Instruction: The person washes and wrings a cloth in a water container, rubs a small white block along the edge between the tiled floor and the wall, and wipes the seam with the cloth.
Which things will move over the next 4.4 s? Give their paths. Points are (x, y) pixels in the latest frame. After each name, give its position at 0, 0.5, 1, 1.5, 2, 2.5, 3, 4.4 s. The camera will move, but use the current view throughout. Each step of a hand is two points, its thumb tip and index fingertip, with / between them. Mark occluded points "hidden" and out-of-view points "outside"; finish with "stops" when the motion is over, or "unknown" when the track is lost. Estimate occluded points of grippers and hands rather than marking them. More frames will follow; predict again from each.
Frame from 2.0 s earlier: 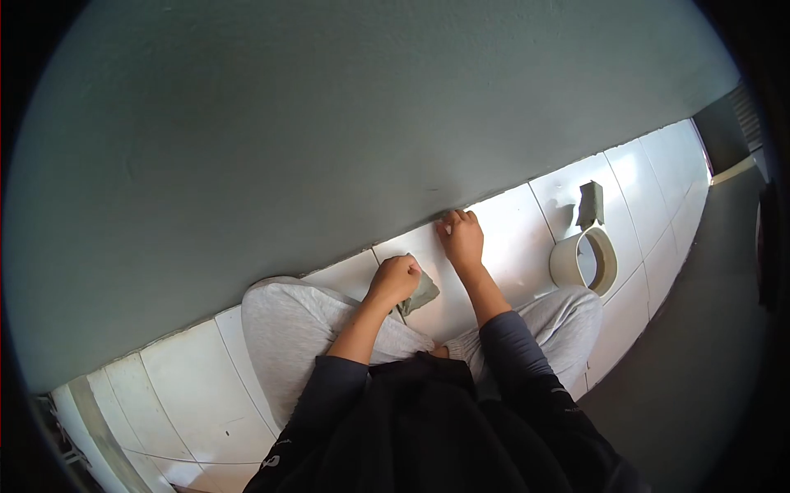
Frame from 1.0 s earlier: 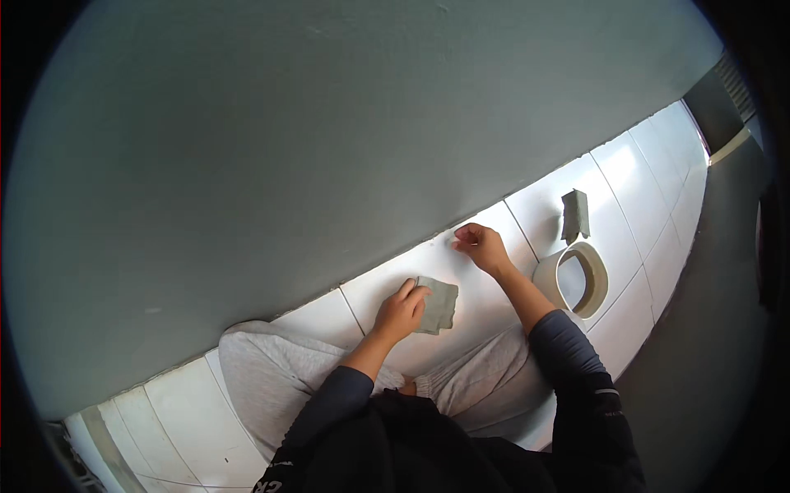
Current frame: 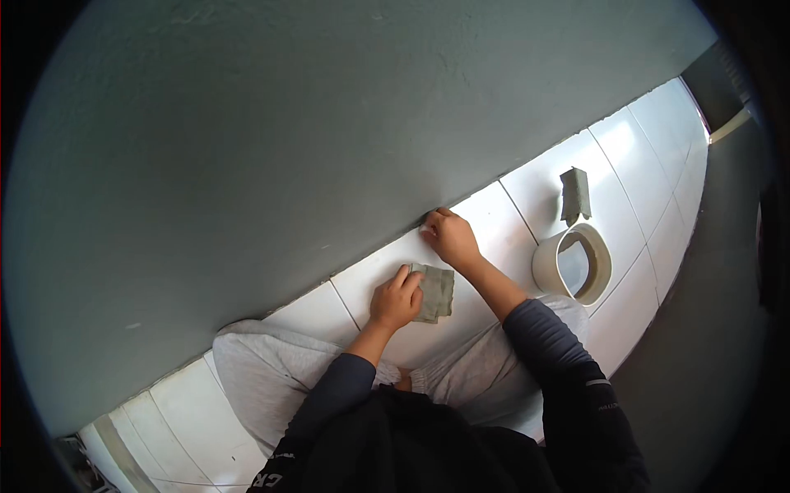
small white block: (426, 228) (427, 227) (436, 222) (432, 223) (447, 215) (423, 229) (434, 223) (442, 217)
left hand: (416, 285)/(422, 278) (415, 284)/(412, 257) stops
right hand: (427, 234)/(432, 228) (429, 233)/(432, 222) (435, 229)/(440, 222) (431, 228)/(437, 221) (445, 220)/(451, 216) (423, 233)/(428, 228) (433, 227)/(437, 222) (440, 222)/(445, 218)

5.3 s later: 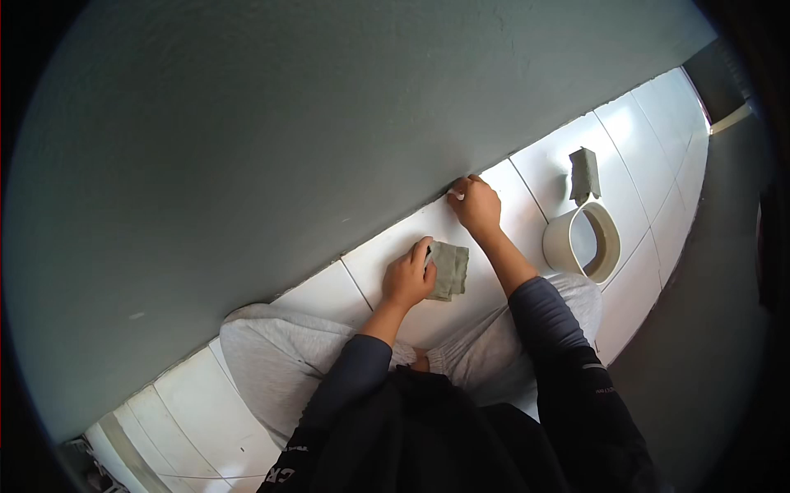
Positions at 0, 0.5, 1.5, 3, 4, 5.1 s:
gray-green cloth: (447, 270) (448, 270) (457, 271) (470, 263) stops
small white block: (454, 194) (446, 199) (498, 183) (492, 177) (487, 173) (494, 170)
left hand: (429, 263)/(427, 238) (430, 262)/(428, 238) (441, 262)/(442, 238) (453, 253)/(453, 231) stops
right hand: (454, 198)/(458, 194) (446, 202)/(449, 197) (498, 182)/(498, 181) (493, 182)/(496, 172) (491, 177)/(494, 172) (494, 175)/(498, 171)

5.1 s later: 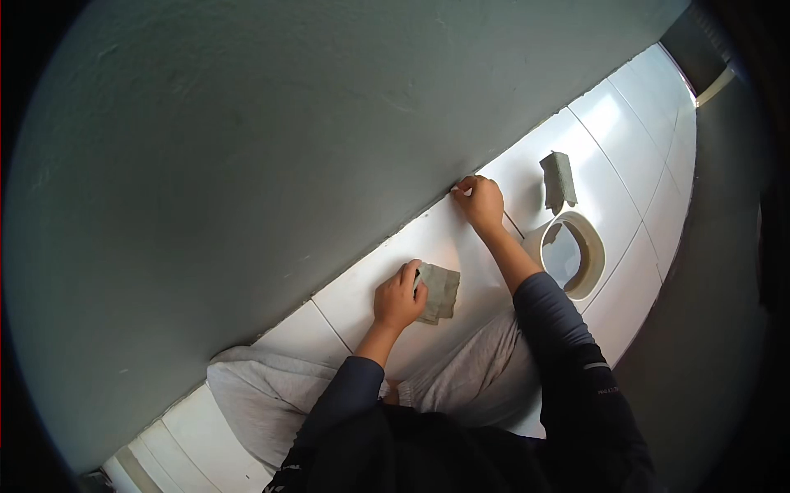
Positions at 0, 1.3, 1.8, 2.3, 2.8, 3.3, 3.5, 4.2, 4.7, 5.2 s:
small white block: (457, 190) (444, 204) (466, 185) (467, 184) (477, 177) (444, 205) (465, 188) (441, 206) (445, 200) (419, 222)
right hand: (457, 195)/(461, 191) (444, 207)/(447, 200) (466, 190)/(469, 185) (466, 187)/(469, 181) (471, 181)/(476, 177) (445, 206)/(450, 201) (459, 191)/(466, 189) (440, 209)/(445, 203) (444, 206)/(450, 201) (417, 225)/(421, 220)

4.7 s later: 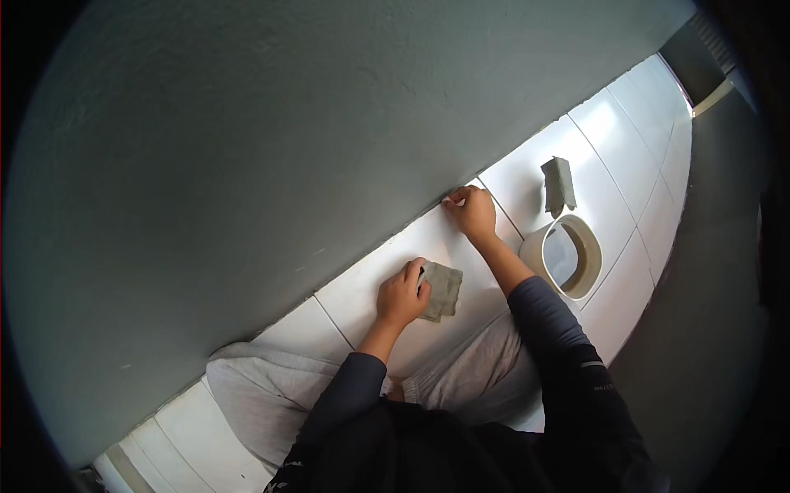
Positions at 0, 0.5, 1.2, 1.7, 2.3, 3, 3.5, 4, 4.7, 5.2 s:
gray-green cloth: (441, 291) (440, 291) (439, 290) (439, 290) (344, 326) (293, 335) (291, 341) (291, 333) (299, 338) (294, 326)
small white block: (449, 200) (423, 220) (417, 223) (426, 214) (399, 236) (342, 282) (338, 282) (331, 284) (329, 285) (326, 288)
left hand: (424, 280)/(422, 259) (423, 280)/(421, 260) (424, 280)/(421, 260) (424, 280)/(421, 260) (334, 323)/(329, 301) (284, 331)/(280, 314) (275, 333)/(272, 321) (282, 332)/(278, 319) (286, 330)/(283, 319) (289, 329)/(284, 318)
right hand: (448, 205)/(453, 201) (421, 223)/(426, 219) (416, 227)/(423, 223) (426, 220)/(432, 216) (398, 240)/(404, 235) (341, 287)/(346, 278) (337, 285)/(343, 276) (330, 288)/(338, 281) stops

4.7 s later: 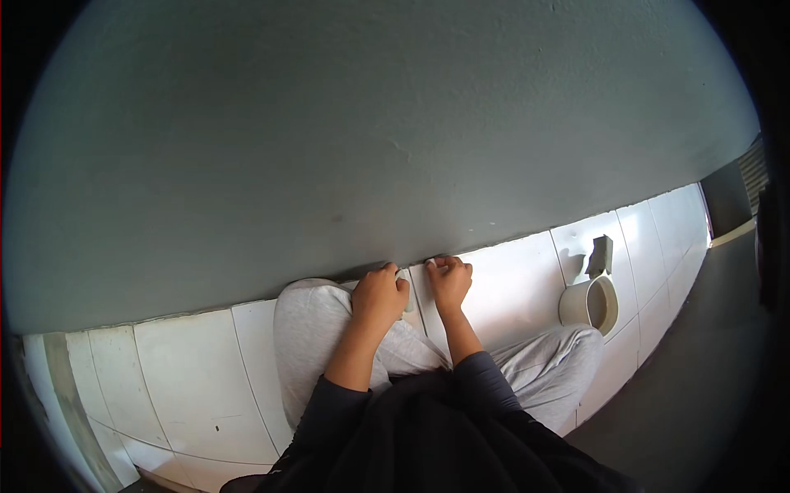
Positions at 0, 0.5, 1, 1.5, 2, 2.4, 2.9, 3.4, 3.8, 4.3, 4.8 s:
gray-green cloth: (405, 293) (405, 281) (408, 278) (408, 280) (406, 287) (406, 278) (397, 289) (405, 284) (431, 277) (490, 259) (543, 243)
small white block: (431, 263) (426, 264) (426, 267) (426, 268) (431, 264) (552, 238) (580, 243) (597, 242) (599, 242) (618, 241) (622, 243)
left hand: (400, 281)/(393, 272) (402, 281)/(394, 272) (405, 281)/(398, 271) (404, 283)/(399, 272) (405, 288)/(400, 276) (398, 290)/(395, 278) (411, 297)/(402, 283) (426, 302)/(406, 273) (443, 303)/(444, 270) (489, 283)/(503, 261) (542, 262)/(552, 246)
right hand: (430, 265)/(439, 263) (425, 266)/(433, 264) (424, 269)/(432, 266) (426, 270)/(433, 267) (429, 267)/(437, 263) (552, 240)/(557, 241) (583, 243)/(581, 244) (600, 243)/(596, 242) (602, 242)/(597, 242) (621, 241)/(618, 241) (626, 244)/(623, 241)

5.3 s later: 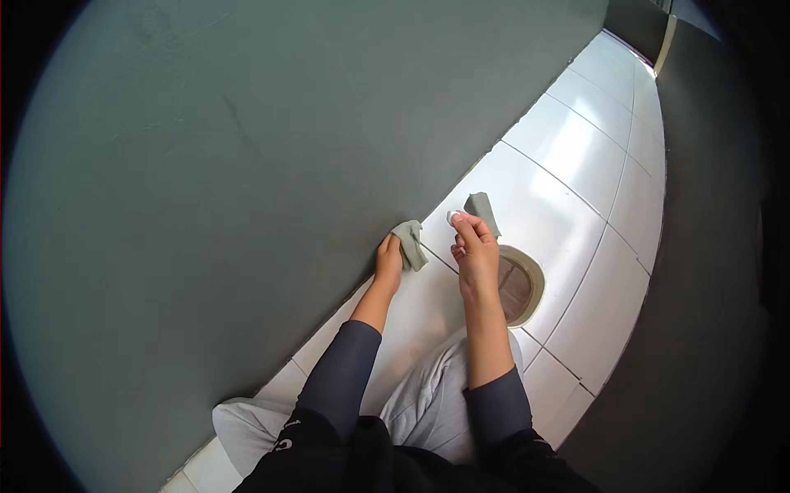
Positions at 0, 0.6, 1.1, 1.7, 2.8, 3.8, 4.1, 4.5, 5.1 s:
gray-green cloth: (410, 243) (493, 274) (500, 270) (506, 267) (503, 269) (507, 278) (506, 278) (508, 276) (509, 285)
small white block: (454, 217) (539, 235) hidden hidden hidden hidden hidden hidden hidden
left hand: (399, 233)/(408, 226) (486, 275)/(478, 251) (493, 279)/(492, 275) (494, 275)/(491, 263) (509, 285)/(503, 267) (496, 290)/(495, 276) (494, 287)/(504, 272) (509, 277)/(500, 276) (519, 274)/(506, 285)
right hand: (456, 217)/(456, 217) (539, 233)/(539, 225) (516, 288)/(511, 280) (515, 290)/(508, 281) (515, 290)/(510, 281) (513, 289)/(511, 281) (514, 291)/(510, 281) (513, 288)/(515, 277) (514, 282)/(516, 279)

